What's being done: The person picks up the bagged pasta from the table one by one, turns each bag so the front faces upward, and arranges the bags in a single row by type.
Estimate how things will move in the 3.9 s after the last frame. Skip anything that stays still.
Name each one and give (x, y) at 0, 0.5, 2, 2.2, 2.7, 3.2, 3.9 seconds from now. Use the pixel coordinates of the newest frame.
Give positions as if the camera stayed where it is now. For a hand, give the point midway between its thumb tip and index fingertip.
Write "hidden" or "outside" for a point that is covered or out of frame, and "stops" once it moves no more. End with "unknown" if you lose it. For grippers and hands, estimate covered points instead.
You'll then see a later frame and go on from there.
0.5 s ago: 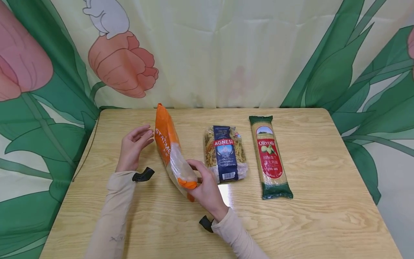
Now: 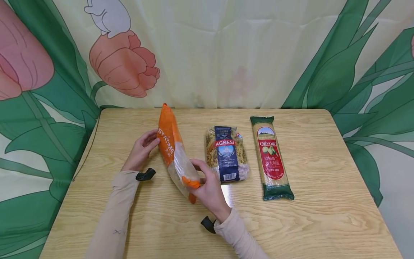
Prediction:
orange and clear pasta bag: (175, 154) (176, 157) (172, 152) (170, 152) (168, 154) (167, 158) (168, 159)
left hand: (161, 134) (163, 138) (150, 125) (150, 125) (150, 123) (155, 126) (160, 128)
right hand: (187, 174) (189, 174) (197, 172) (194, 174) (189, 176) (187, 178) (188, 181)

